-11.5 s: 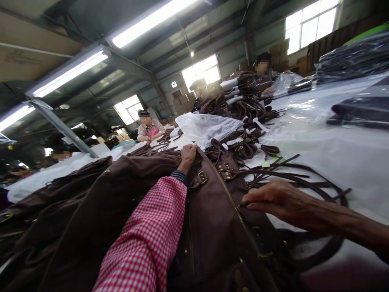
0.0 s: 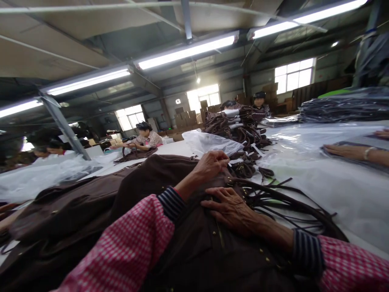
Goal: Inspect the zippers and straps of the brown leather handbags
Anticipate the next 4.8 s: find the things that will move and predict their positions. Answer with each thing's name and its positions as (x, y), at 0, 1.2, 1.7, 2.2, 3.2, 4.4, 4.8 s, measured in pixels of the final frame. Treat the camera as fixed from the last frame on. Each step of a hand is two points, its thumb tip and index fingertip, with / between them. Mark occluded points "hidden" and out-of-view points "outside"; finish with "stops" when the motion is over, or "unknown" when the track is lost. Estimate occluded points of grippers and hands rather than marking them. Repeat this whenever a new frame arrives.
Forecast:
brown leather handbag: (191, 227) (196, 220) (192, 215) (183, 201) (176, 203) (205, 217) (192, 224)
left hand: (230, 165)/(227, 165) (210, 145)/(206, 147) (226, 155)/(219, 157) (223, 167)/(221, 168) (203, 156)/(205, 161) (216, 158)/(211, 157) outside/(306, 283)
right hand: (212, 213)/(201, 206) (240, 166)/(225, 168) (207, 226)/(200, 210) (204, 219)/(202, 211) (219, 175)/(211, 169) outside/(281, 270) outside/(275, 278)

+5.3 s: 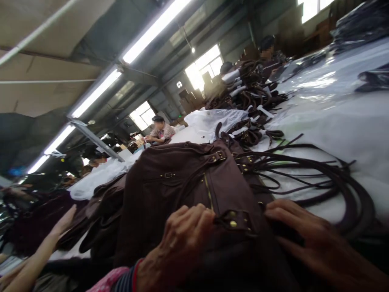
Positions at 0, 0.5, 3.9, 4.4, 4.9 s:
brown leather handbag: (188, 207) (193, 219) (186, 213) (185, 197) (185, 190)
left hand: (211, 226)/(213, 226) (195, 222)/(193, 228) unknown
right hand: (275, 232)/(263, 221) (294, 252)/(281, 239) (260, 199)/(265, 205) (227, 142)/(230, 146) (233, 128)/(232, 130)

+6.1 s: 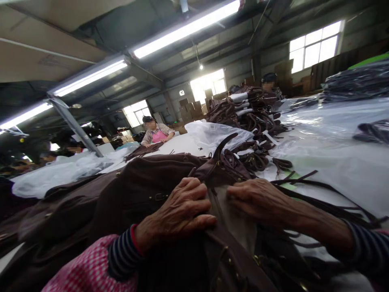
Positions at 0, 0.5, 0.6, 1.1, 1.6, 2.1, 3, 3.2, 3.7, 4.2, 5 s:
brown leather handbag: (176, 231) (165, 226) (167, 222) (173, 199) (177, 203) (171, 213) (174, 220) (177, 224) (182, 230) (183, 225) (182, 224)
small green tag: hidden hidden hidden hidden hidden (290, 177) (215, 196) (213, 197) (217, 196) (219, 194) (219, 192)
left hand: (217, 222)/(207, 217) (207, 207)/(198, 215) (207, 205)/(198, 215) (213, 206)/(213, 210) (220, 204)/(215, 210) (217, 208)/(213, 212) (218, 218)/(214, 216) (212, 238)/(216, 214) (202, 211)/(216, 211) (203, 208)/(216, 210) (202, 211)/(216, 209)
right hand: (234, 201)/(239, 206) (213, 191)/(211, 193) (212, 190)/(210, 190) (222, 209)/(224, 210) (254, 190)/(247, 192) (293, 182)/(288, 185) (224, 198)/(220, 204) (222, 202)/(217, 205) (230, 201)/(225, 203) (231, 200)/(226, 201) (230, 197)/(226, 198)

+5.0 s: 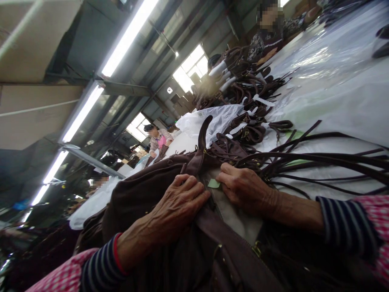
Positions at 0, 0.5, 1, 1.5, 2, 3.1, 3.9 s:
brown leather handbag: (179, 227) (181, 229) (183, 228) (185, 244) (182, 240) (182, 247) (174, 225)
left hand: (197, 210)/(211, 203) (199, 214)/(212, 204) (203, 204)/(206, 206) (201, 206)/(197, 211) (195, 206)/(195, 211) (203, 207)/(202, 198) (200, 192)/(206, 190)
right hand: (226, 185)/(222, 187) (227, 186)/(223, 187) (221, 191)/(216, 193) (216, 192)/(210, 193) (216, 199)/(210, 200) (222, 200)/(215, 202) (225, 204)/(214, 209)

